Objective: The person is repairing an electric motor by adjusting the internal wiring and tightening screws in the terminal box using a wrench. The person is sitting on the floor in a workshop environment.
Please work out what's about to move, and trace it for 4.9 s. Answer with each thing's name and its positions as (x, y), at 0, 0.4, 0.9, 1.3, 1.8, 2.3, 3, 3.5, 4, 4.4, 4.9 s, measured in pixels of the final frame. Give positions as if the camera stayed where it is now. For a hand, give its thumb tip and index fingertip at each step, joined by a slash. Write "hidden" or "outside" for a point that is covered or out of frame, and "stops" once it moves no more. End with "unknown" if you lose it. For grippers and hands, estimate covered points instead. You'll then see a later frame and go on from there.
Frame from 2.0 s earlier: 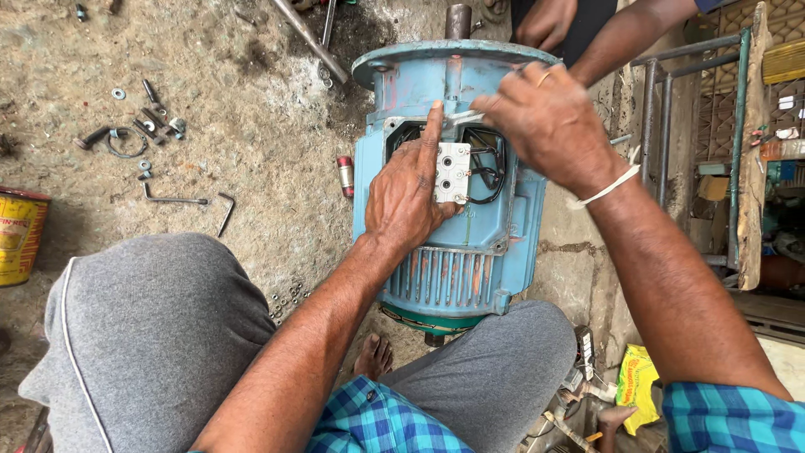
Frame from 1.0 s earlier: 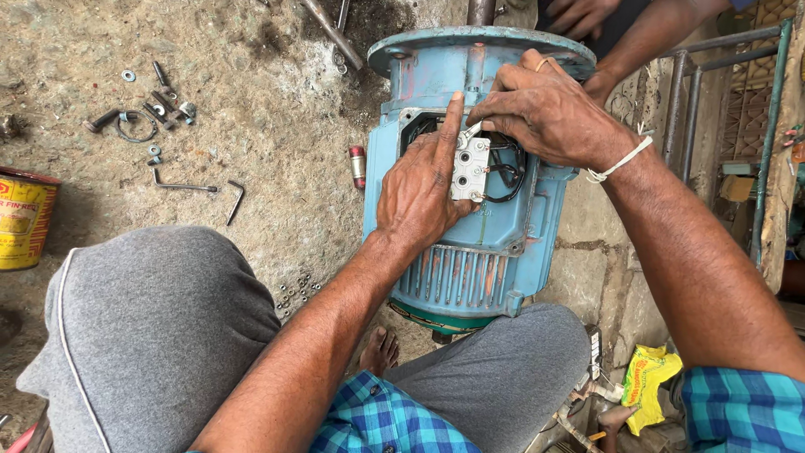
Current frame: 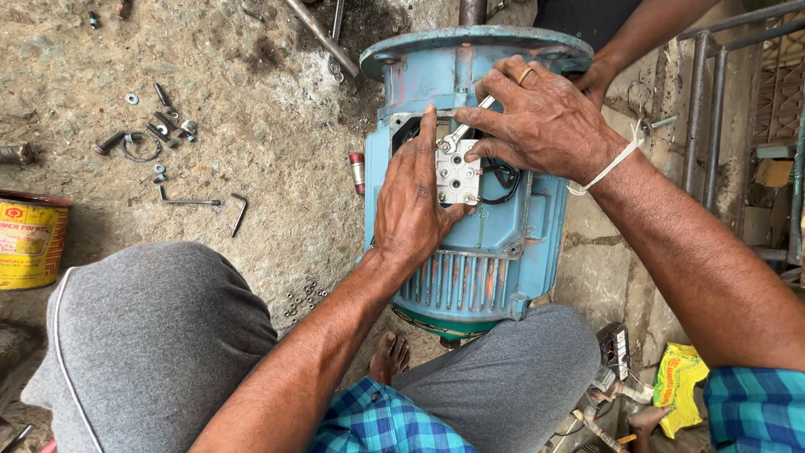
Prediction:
silver open-ended wrench: (475, 116) (479, 119) (478, 129) (478, 132) (479, 135) (507, 77) (590, 243) (526, 265) stops
black lead wire with ring terminal: hidden hidden hidden hidden hidden hidden (380, 198) (380, 198) (399, 187) (391, 198) (397, 192)
black sleeved wire with ring terminal: hidden hidden hidden hidden hidden hidden (412, 181) (412, 181) (412, 181) (408, 146) (413, 163)
left hand: (468, 214)/(428, 107) (466, 213)/(436, 120) (467, 212)/(437, 116) (468, 214)/(438, 114) (467, 211)/(439, 112) (424, 151)/(426, 120) (424, 132)/(425, 118) (344, 187)/(362, 167) (393, 209)/(391, 190) (402, 162)/(395, 149) (395, 211)/(378, 160)
right hand: (472, 162)/(461, 117) (471, 158)/(469, 114) (472, 156)/(475, 120) (469, 156)/(474, 119) (469, 156)/(479, 121) (512, 72)/(509, 54) (547, 217)/(550, 206) (522, 224)/(534, 213) (538, 198)/(545, 197) (530, 194)/(537, 193) (497, 206)/(499, 199)

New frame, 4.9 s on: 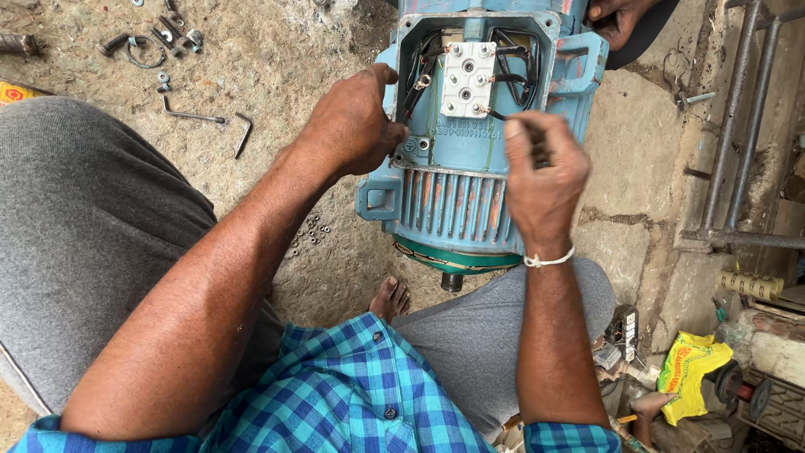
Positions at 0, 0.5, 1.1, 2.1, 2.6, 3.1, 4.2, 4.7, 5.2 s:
black lead wire with ring terminal: (405, 111) (407, 121) (408, 128) (432, 138) (446, 141) (419, 136) (436, 96) (438, 86) (443, 90)
left hand: (402, 133)/(387, 76) (399, 121)/(404, 95) (390, 127)/(389, 114) (413, 142)/(436, 93) (436, 148)/(450, 133) (408, 139)/(413, 129) (436, 114)/(426, 100) (420, 92)/(433, 76) (443, 93)/(443, 89)
right hand: (510, 126)/(513, 120) (389, 192)/(390, 162) (408, 173)/(419, 152) (430, 183)/(440, 167) (458, 178)/(464, 159) (438, 151)/(441, 134) (455, 88)/(456, 61) (462, 92)/(460, 70) (461, 99)/(462, 77)

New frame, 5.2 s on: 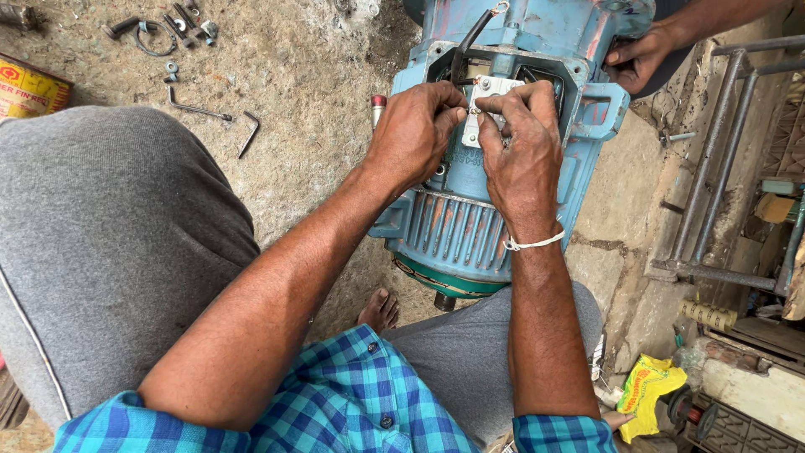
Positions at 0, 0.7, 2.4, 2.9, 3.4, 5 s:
right hand: (480, 121)/(483, 100) (492, 123)/(501, 110) (320, 287)/(295, 288) (329, 255)/(337, 238) (315, 242)/(326, 225) (475, 141)/(483, 119)

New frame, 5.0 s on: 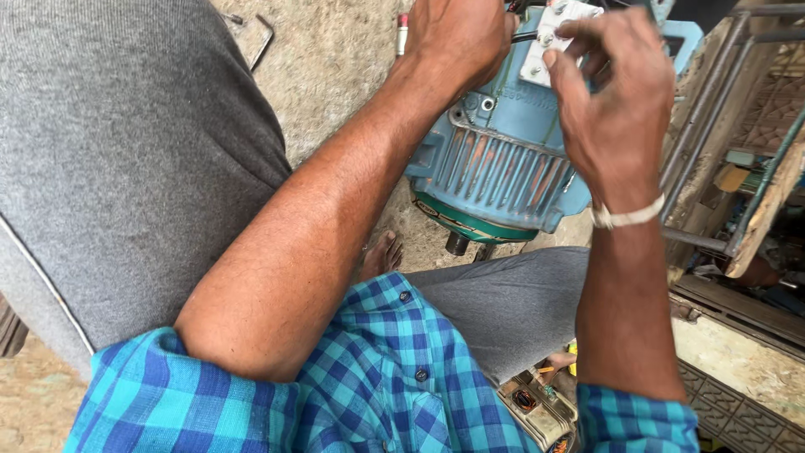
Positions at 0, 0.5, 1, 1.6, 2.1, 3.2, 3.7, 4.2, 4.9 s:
black lead wire with ring terminal: (522, 37) hidden hidden (510, 37) (509, 41) (504, 37) stops
small steel nut: hidden hidden hidden (552, 78) (537, 37) (529, 28) (533, 33) (530, 31) (527, 28)
right hand: (532, 75)/(546, 49) (341, 185)/(348, 174) (311, 178)/(322, 157) (540, 86)/(551, 66) (536, 54)/(537, 27) (521, 47)/(530, 23) (529, 50)/(533, 27) (513, 38)/(549, 26) (518, 47)/(538, 22)

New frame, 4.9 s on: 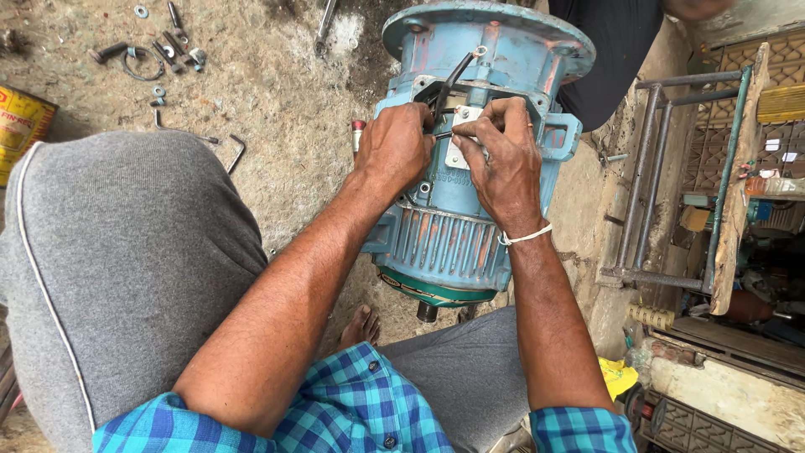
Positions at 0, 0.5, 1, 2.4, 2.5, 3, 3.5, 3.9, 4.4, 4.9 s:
silver open-ended wrench: (511, 242) (511, 242) (511, 242) (511, 242) (510, 232) (512, 170) (502, 136) (497, 128) (502, 145) (507, 161)
left hand: (428, 141)/(426, 125) (423, 141)/(419, 136) (423, 136)/(418, 132) (419, 135)/(426, 126) (417, 134)/(426, 125) (443, 131)/(440, 128) (454, 129)/(442, 133) (454, 133)/(443, 141) (455, 126)/(447, 124) (469, 98)/(460, 90)
right hand: (453, 145)/(464, 127) (443, 144)/(458, 129) (436, 141)/(464, 118) (517, 233)/(519, 224) (502, 235)/(511, 220) (505, 170)/(503, 160) (504, 135)/(505, 130) (503, 124)/(507, 122) (398, 161)/(387, 163) (393, 190)/(397, 165)

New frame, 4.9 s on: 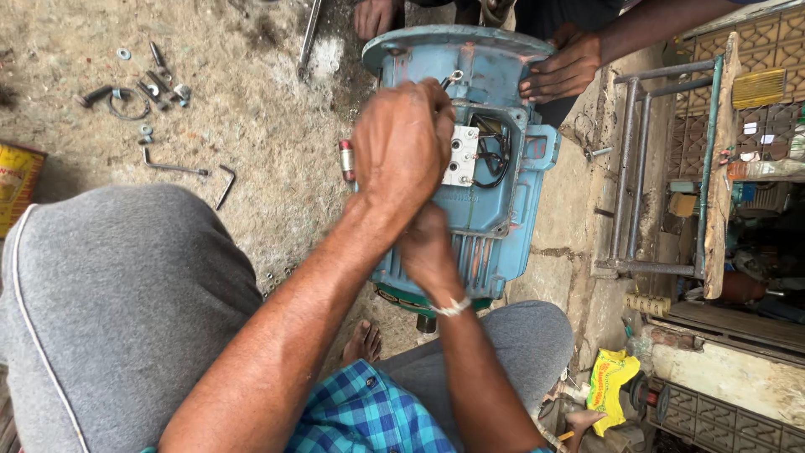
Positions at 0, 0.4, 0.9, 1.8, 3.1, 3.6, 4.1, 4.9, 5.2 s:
silver open-ended wrench: (484, 174) (488, 187) (484, 177) (507, 154) (535, 149) (539, 144) (534, 150) stops
left hand: (446, 114)/(436, 106) (440, 152)/(421, 146) (431, 151)/(424, 137) (400, 150)/(398, 129) (394, 146)/(397, 139) (414, 146)/(417, 130) (422, 155)/(424, 148) (414, 151)/(420, 139) (416, 154)/(410, 141)
right hand: (378, 209)/(380, 183) (480, 215)/(471, 206) (479, 203)/(470, 190) (497, 178)/(486, 163) (524, 175)/(511, 162) (526, 168)/(514, 160) (524, 174)/(512, 162) stops

